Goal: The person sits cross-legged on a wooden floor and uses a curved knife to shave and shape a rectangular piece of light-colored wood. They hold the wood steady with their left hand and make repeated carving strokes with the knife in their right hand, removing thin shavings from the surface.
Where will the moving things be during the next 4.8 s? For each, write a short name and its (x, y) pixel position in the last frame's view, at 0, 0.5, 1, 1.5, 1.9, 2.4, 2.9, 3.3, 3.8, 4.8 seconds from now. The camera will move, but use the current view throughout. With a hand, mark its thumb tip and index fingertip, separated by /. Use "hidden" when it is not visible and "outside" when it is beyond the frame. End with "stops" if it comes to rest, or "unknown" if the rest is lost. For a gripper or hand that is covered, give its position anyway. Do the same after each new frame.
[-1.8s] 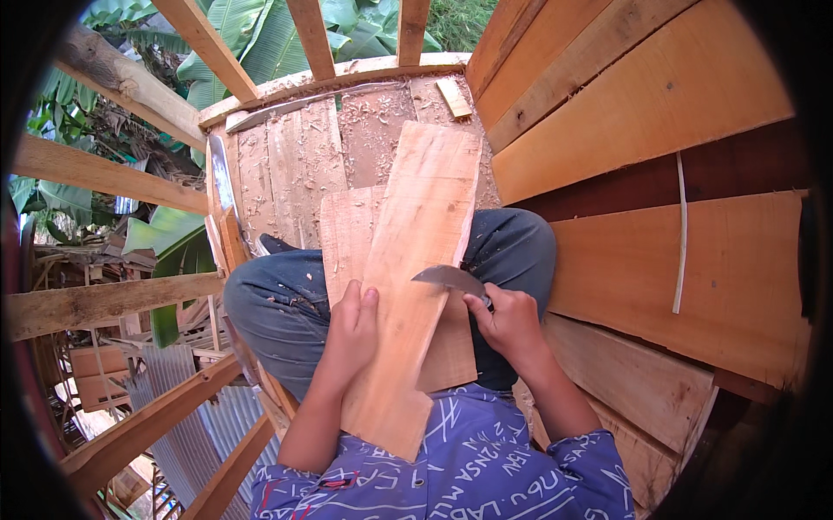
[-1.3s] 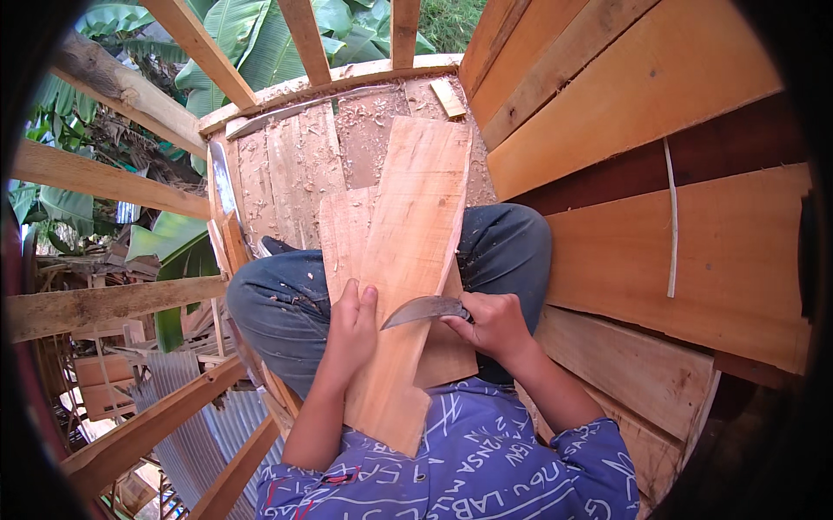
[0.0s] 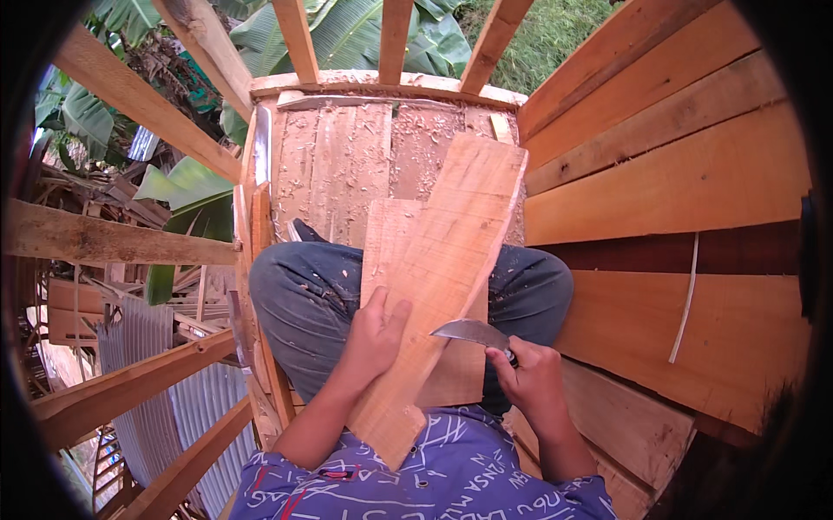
curved knife with dark handle: (484, 334) (523, 300) (495, 317) (487, 323) (497, 316) (495, 307) (520, 288) (519, 298) (504, 308) (488, 311)
right hand: (487, 352)/(512, 363) (523, 322)/(550, 342) (494, 341)/(528, 354) (487, 345)/(517, 356) (496, 336)/(522, 350) (495, 329)/(523, 343) (511, 317)/(529, 335) (511, 321)/(529, 337) (516, 314)/(532, 331) (480, 330)/(483, 339)

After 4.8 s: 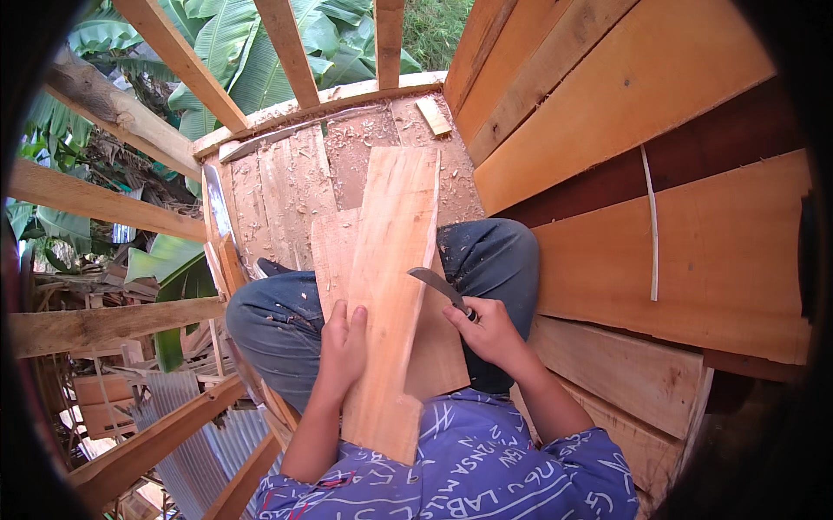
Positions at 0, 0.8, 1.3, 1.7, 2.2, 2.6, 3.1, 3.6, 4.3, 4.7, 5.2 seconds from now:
curved knife with dark handle: (446, 290) (447, 248) (434, 245) (434, 256) (415, 289) (411, 307) (415, 301) (423, 294) (432, 290) (423, 287) (424, 286)
long notched light wood plank: (389, 294) (391, 295) (389, 274) (389, 282) (374, 274) (381, 299) (384, 301) (390, 299) stops
left hand: (361, 308)/(360, 313) (435, 354)/(385, 299) (424, 319)/(393, 271) (420, 327)/(394, 280) (392, 340)/(369, 288) (392, 365)/(376, 314) (392, 372)/(382, 320) (394, 373)/(387, 324) (393, 379)/(389, 330) stops
right hand: (442, 312)/(452, 319) (408, 296)/(414, 284) (410, 288)/(416, 259) (419, 285)/(419, 274) (406, 311)/(417, 322) (415, 322)/(433, 325) (415, 317)/(439, 317) (423, 305)/(455, 305) (431, 305)/(461, 308) (423, 305)/(455, 309) (426, 305)/(452, 304)

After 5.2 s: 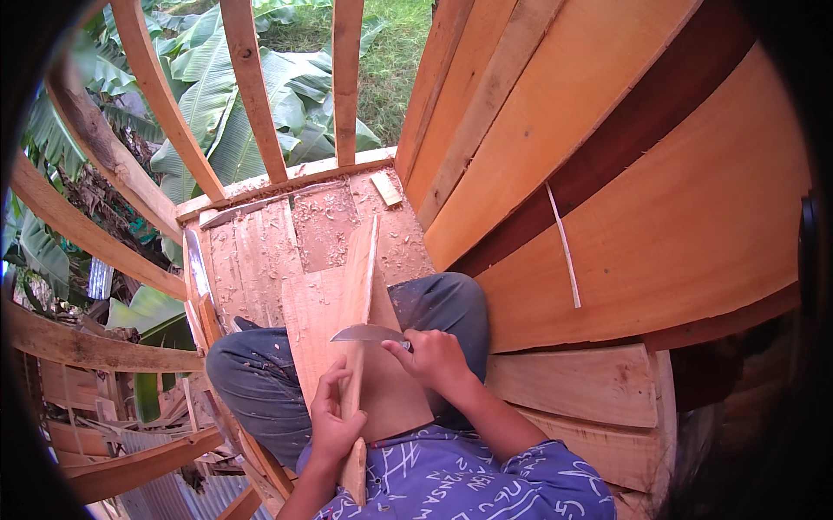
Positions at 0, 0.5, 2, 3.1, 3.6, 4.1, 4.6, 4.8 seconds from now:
curved knife with dark handle: (383, 334) (377, 353) (388, 330) (380, 333) (380, 335) (378, 355) (369, 356) (375, 331)

